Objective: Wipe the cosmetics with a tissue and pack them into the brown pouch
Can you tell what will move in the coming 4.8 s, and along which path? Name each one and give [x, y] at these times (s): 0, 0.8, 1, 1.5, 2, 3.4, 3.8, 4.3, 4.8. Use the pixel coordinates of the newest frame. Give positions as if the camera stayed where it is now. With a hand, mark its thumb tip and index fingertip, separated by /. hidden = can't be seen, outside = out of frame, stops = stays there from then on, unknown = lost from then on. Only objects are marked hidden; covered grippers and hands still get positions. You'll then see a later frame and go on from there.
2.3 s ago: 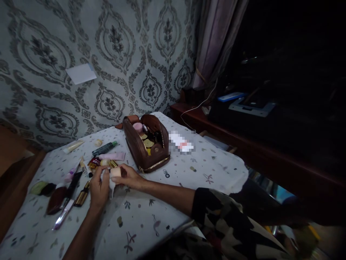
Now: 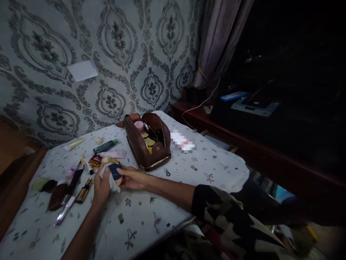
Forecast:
white tissue: [112, 183] [114, 175] [115, 174] [112, 173] [112, 175] [112, 175] [113, 178] [115, 175] [113, 178]
right hand: [117, 170]/[112, 173] [117, 173]/[113, 172] [118, 165]/[116, 168] stops

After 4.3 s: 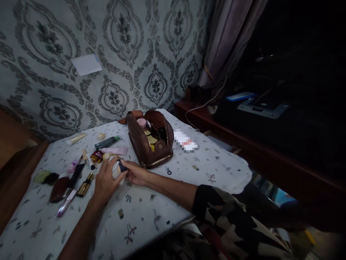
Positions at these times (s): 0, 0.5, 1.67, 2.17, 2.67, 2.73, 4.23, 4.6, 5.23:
white tissue: [116, 171] [115, 174] [113, 176] [107, 179] [119, 169] [118, 170] [110, 185] [113, 179] [112, 185]
beige jar with blue lid: [122, 167] [121, 170] [119, 170] [113, 172] hidden hidden [115, 170] stops
left hand: [123, 169]/[118, 157] [116, 166]/[118, 162] [109, 165]/[110, 158] [105, 163]/[107, 166] [122, 171]/[123, 158] [119, 169]/[119, 156] [109, 163]/[113, 160] [108, 161]/[109, 158] [108, 161]/[114, 160]
right hand: [119, 159]/[117, 165] [120, 161]/[116, 166] [119, 159]/[115, 173] [117, 168]/[112, 173] [117, 168]/[119, 168] [117, 168]/[117, 167] [118, 161]/[114, 171] [116, 164]/[115, 171] [116, 168]/[114, 174]

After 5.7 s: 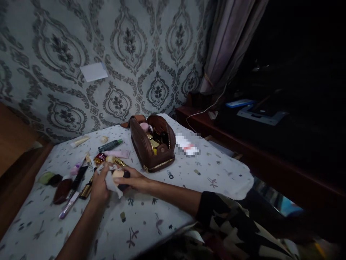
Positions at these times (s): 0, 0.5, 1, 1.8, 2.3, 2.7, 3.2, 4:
white tissue: [112, 184] [117, 183] [119, 184] [120, 185] [119, 185] [110, 178] [100, 176] [103, 177]
beige jar with blue lid: [121, 178] [149, 119] [147, 126] [146, 128] [149, 130] stops
shiny gold cosmetic tube: [119, 162] [119, 162] [119, 162] [119, 162] [119, 162] [117, 164] [118, 163] [115, 167]
left hand: [111, 164]/[111, 166] [111, 161]/[112, 165] [115, 162]/[115, 167] [117, 163]/[119, 169] [118, 164]/[121, 168] [103, 161]/[106, 163] [94, 164]/[92, 157] [106, 163]/[101, 154]
right hand: [115, 180]/[115, 174] [142, 128]/[148, 112] [149, 135]/[145, 125] [147, 131]/[146, 123] [124, 157]/[130, 162] [119, 167]/[126, 174] [122, 167]/[124, 172] [120, 168]/[120, 168]

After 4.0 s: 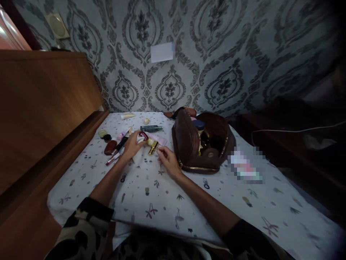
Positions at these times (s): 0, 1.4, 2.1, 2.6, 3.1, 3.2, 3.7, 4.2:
white tissue: [139, 152] [148, 170] [153, 168] [151, 168] [161, 163] [159, 162] [152, 163] [149, 160]
red and gold jar: [142, 137] [153, 166] [157, 163] [157, 167] [157, 162] [157, 161] [157, 156] [154, 153]
shiny gold cosmetic tube: [154, 148] [166, 151] stops
left hand: [145, 141]/[143, 132] [154, 149]/[159, 155] [157, 150]/[157, 153] [153, 145]/[155, 148] [164, 162]/[163, 148] [163, 160]/[162, 148] [153, 148]/[152, 155] [149, 145]/[148, 153]
right hand: [157, 151]/[156, 151] [156, 165]/[150, 156] [157, 158]/[154, 158] [156, 158]/[150, 159] [161, 154]/[157, 153] [163, 153]/[157, 153] [155, 158]/[151, 152] [153, 158]/[154, 152]

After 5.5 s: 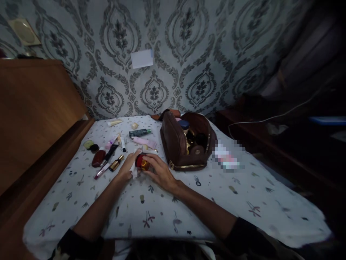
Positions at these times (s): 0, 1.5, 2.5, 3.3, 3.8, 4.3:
white tissue: [135, 166] [154, 163] [171, 129] [169, 135] stops
red and gold jar: [142, 162] [189, 139] [189, 139] [189, 132] [199, 123] [191, 133]
left hand: [140, 147]/[142, 158] [160, 152]/[158, 146] [172, 141]/[181, 134] [171, 142]/[175, 131] stops
right hand: [144, 171]/[141, 158] [185, 147]/[188, 128] [186, 148]/[186, 128] [189, 138]/[186, 123] [199, 122]/[202, 120] [187, 138]/[190, 131]

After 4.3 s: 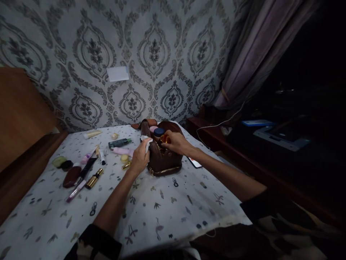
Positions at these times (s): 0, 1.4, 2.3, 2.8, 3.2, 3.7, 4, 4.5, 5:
white tissue: [146, 142] [146, 143] [146, 146] [105, 165] [98, 164] [124, 169] [124, 169] [123, 169] hidden
left hand: [147, 151]/[152, 140] [147, 151]/[153, 140] [143, 154]/[149, 138] [104, 160]/[106, 161] [97, 160]/[99, 160] [123, 169]/[125, 164] [122, 170]/[125, 164] [125, 168]/[125, 164] [81, 161]/[71, 160]
right hand: [162, 144]/[164, 137] [165, 144]/[163, 141] [173, 169]/[166, 164] [149, 181]/[142, 182] [129, 174]/[123, 170] [130, 175]/[126, 176] [130, 176]/[126, 177] stops

